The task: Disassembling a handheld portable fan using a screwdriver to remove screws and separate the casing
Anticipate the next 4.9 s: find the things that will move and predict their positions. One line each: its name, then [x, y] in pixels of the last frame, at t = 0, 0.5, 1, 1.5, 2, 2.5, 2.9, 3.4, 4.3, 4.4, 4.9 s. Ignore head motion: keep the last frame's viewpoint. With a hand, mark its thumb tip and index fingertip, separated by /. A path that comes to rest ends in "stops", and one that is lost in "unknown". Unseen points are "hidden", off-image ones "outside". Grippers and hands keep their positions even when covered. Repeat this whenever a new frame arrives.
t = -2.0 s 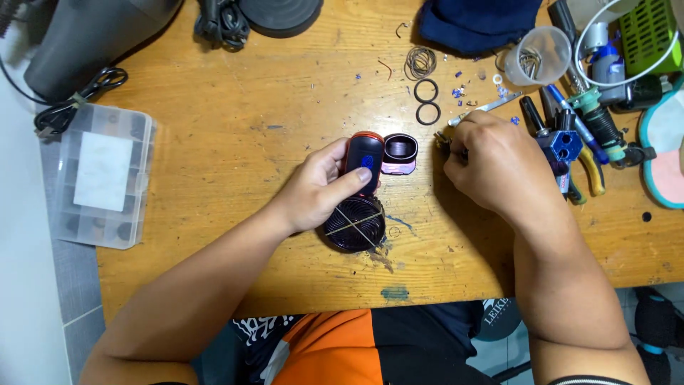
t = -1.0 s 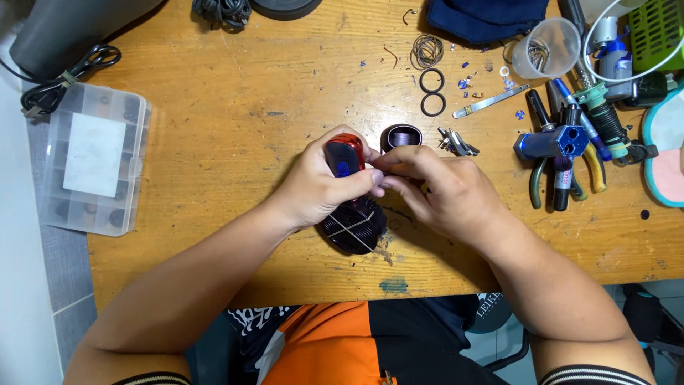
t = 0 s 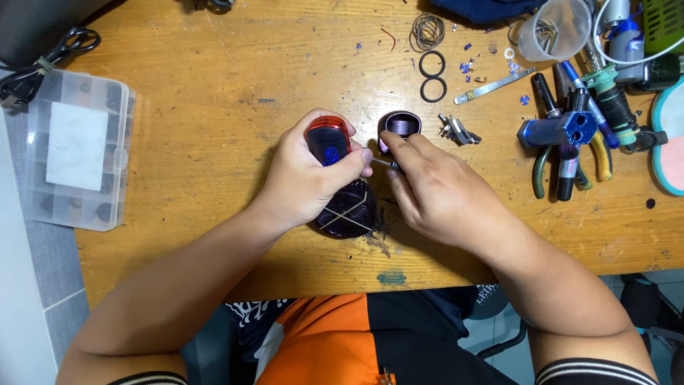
black precision screwdriver: [393, 166] [391, 177] [401, 154] [413, 127] [409, 167] [402, 167] [402, 165] [403, 169] stops
dark oval handle cover plate: [329, 148] [340, 162] [342, 147] [349, 141] [350, 150] [347, 140] [349, 138] [357, 144] [356, 141] [356, 140] [351, 136]
purple fan stand base: [401, 129] [401, 129] [400, 134] [418, 118] stops
left hand: [367, 157]/[355, 134] [374, 170]/[362, 148] [367, 143]/[369, 127] [349, 126]/[371, 121] [355, 159]/[381, 132] [359, 149]/[371, 115] [363, 145]/[367, 110] [372, 156]/[374, 114] [372, 152]/[373, 110] [371, 150]/[372, 110] [365, 143]/[368, 106]
right hand: [391, 173]/[380, 136] [396, 186]/[388, 153] [399, 177]/[389, 137] [428, 144]/[407, 109] [419, 178]/[409, 161] [420, 177]/[407, 156] [420, 175]/[406, 152] [431, 183]/[409, 160] [433, 184]/[404, 164] [426, 186]/[402, 167] [411, 185]/[396, 166]

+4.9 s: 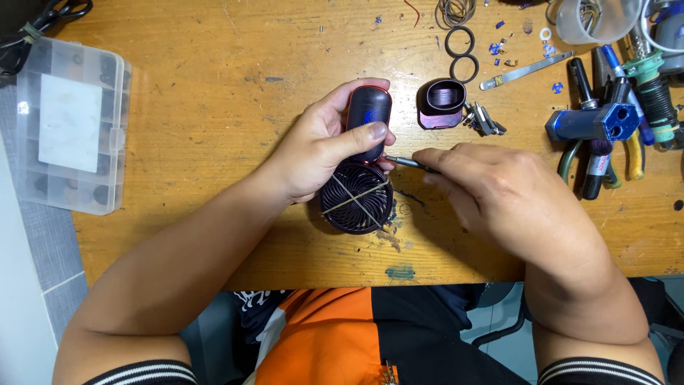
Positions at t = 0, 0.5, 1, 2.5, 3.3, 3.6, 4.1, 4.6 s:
red and black handheld fan: [361, 165] [359, 163] [358, 164] [360, 171] [361, 175] [359, 175] [353, 183] [342, 215]
black precision screwdriver: [420, 166] [421, 167] [421, 164] [430, 144] [433, 137] [431, 139] [438, 146] [457, 158]
dark oval handle cover plate: [368, 123] [366, 121] [365, 121] [369, 130] [372, 134] [371, 134] [376, 147] [379, 187]
left hand: [383, 132]/[388, 90] [381, 130]/[385, 90] [378, 128]/[384, 90] [384, 137]/[392, 97] [384, 142]/[394, 105] [384, 142]/[395, 105] [370, 128]/[405, 124] [378, 167]/[422, 138]
right hand: [431, 180]/[415, 158] [426, 182]/[416, 161] [425, 178]/[416, 157] [427, 154]/[430, 130] [425, 150]/[432, 124] [426, 149]/[429, 127] [436, 154]/[447, 138] [416, 193]/[404, 129]

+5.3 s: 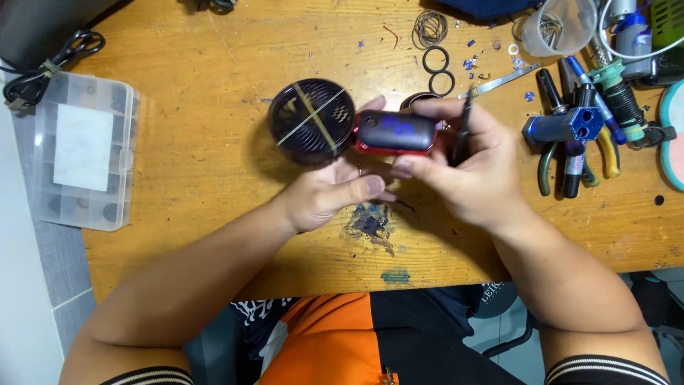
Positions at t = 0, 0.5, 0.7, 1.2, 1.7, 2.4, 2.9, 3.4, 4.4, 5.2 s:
red and black handheld fan: [351, 128] [302, 113] [292, 103] [295, 99] [298, 93] [295, 90] [295, 91] [297, 93] [311, 106] [329, 115]
black precision screwdriver: [464, 128] [438, 135] [423, 144] [409, 159] [411, 154] [411, 157] [410, 156] [413, 157] [394, 170] [392, 164]
dark oval handle cover plate: [395, 129] [348, 121] [336, 113] [338, 123] [345, 123] [341, 119] [339, 119] [342, 123] [325, 150] [332, 162]
left hand: [380, 186]/[376, 107] [344, 136]/[351, 103] [330, 122]/[339, 97] [331, 126]/[343, 103] [347, 129]/[346, 104] [338, 127]/[346, 104] [335, 125]/[347, 103] [334, 129]/[349, 103] [347, 148]/[352, 138] [338, 131]/[359, 152]
right hand: [403, 163]/[418, 108] [434, 147]/[419, 114] [432, 162]/[411, 125] [420, 174]/[402, 145] [428, 166]/[405, 139] [413, 171]/[400, 147] [411, 168]/[401, 143] [412, 168]/[402, 145] [397, 176]/[398, 162] [396, 171]/[397, 157]

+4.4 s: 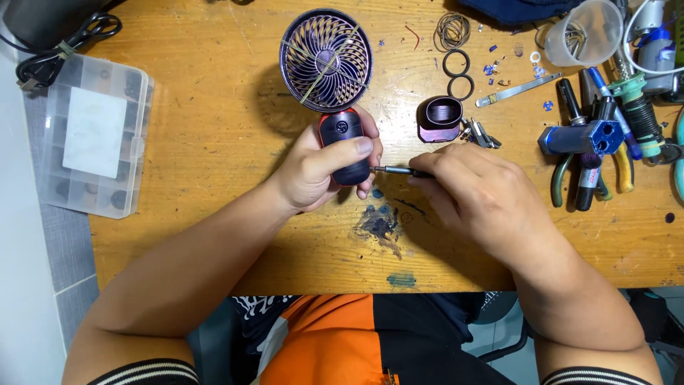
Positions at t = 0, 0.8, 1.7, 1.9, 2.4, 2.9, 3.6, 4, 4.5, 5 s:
red and black handheld fan: [335, 102] [351, 112] [362, 116] [366, 118] [367, 120] [353, 105] [337, 89] [341, 90] [349, 94] [347, 94]
black precision screwdriver: [414, 172] [412, 166] [418, 157] [423, 158] [422, 155] [456, 148] [430, 152] [414, 153] [414, 159] [421, 156]
dark oval handle cover plate: [345, 148] [351, 160] [356, 164] [356, 166] [358, 166] [380, 148] [378, 119] [381, 125] stops
left hand: [369, 147]/[373, 138] [360, 129]/[378, 152] [362, 126]/[396, 148] [362, 127]/[397, 149] [338, 111]/[406, 145] [366, 136]/[390, 112] [381, 142]/[373, 116] [382, 141]/[359, 109] [384, 146]/[361, 112] [387, 146]/[361, 108]
right hand: [416, 179]/[418, 165] [415, 174]/[418, 160] [419, 165]/[423, 148] [417, 166]/[427, 150] [425, 163]/[422, 147] [413, 169]/[423, 153] [440, 167]/[424, 131] [425, 168]/[411, 135] [424, 173]/[411, 152] [422, 171]/[421, 145]

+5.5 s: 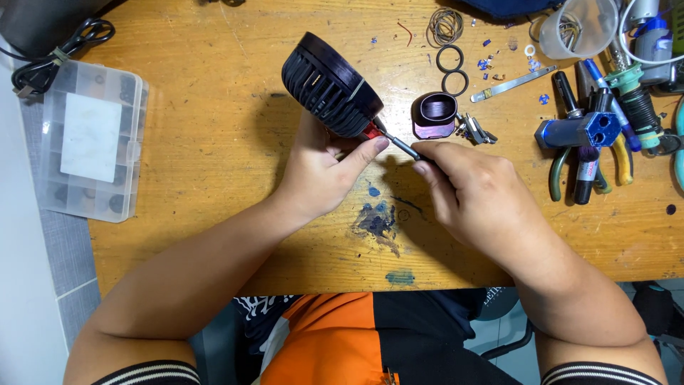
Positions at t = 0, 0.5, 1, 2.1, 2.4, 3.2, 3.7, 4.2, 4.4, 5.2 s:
red and black handheld fan: [339, 94] [322, 91] [315, 96] [307, 90] [306, 89] [309, 89] [311, 91] [314, 92] [314, 91] [326, 98]
dark oval handle cover plate: [381, 125] [371, 116] [363, 117] [350, 111] [349, 109] [353, 110] [355, 112] [357, 114] [357, 114] [371, 126]
left hand: [382, 142]/[359, 107] [375, 136]/[363, 111] [367, 130]/[366, 111] [346, 122]/[345, 93] [344, 120]/[343, 93] [348, 122]/[348, 93] [349, 125]/[352, 93] [351, 126]/[353, 95] [350, 127]/[352, 94] [374, 138]/[369, 140]
right hand: [420, 168]/[413, 147] [415, 167]/[417, 149] [412, 171]/[416, 151] [419, 163]/[427, 144] [423, 162]/[432, 143] [419, 161]/[425, 143] [421, 161]/[428, 145] [417, 164]/[427, 147] [417, 165]/[428, 149] [420, 169]/[411, 141]

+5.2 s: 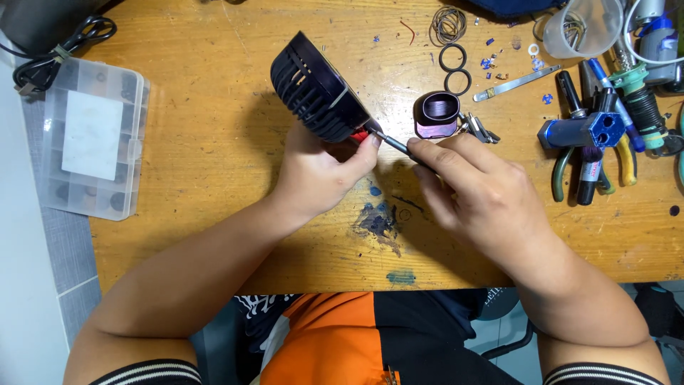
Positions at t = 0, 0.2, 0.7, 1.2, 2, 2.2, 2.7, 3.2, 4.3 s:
red and black handheld fan: [328, 96] [327, 95] [331, 100] [331, 106] [340, 109] [333, 106] [327, 97] [336, 97] [352, 88]
black precision screwdriver: [408, 151] [406, 153] [405, 171] [399, 171] [426, 149] [441, 114] [421, 114] [421, 119] [417, 154]
dark oval handle cover plate: [373, 125] [373, 126] hidden hidden [389, 146] [407, 119] [401, 118] [411, 101] [406, 102]
black rubber O-ring: [457, 81] [457, 81] [457, 81] [457, 81] [457, 81] [457, 81] [457, 81] [470, 68] [461, 67]
left hand: [376, 136]/[371, 139] [372, 133]/[365, 133] [370, 134]/[362, 141] [370, 135]/[364, 148] [384, 161]/[390, 143] [371, 155]/[379, 116] [354, 148]/[367, 105] [349, 147]/[370, 110] [329, 94]/[385, 104]
right hand: [421, 168]/[413, 140] [417, 167]/[410, 145] [410, 187]/[401, 165] [402, 183]/[399, 159] [398, 175]/[406, 142] [430, 130]/[433, 111] [425, 133]/[416, 112] [416, 130]/[414, 107] [422, 164]/[419, 143]

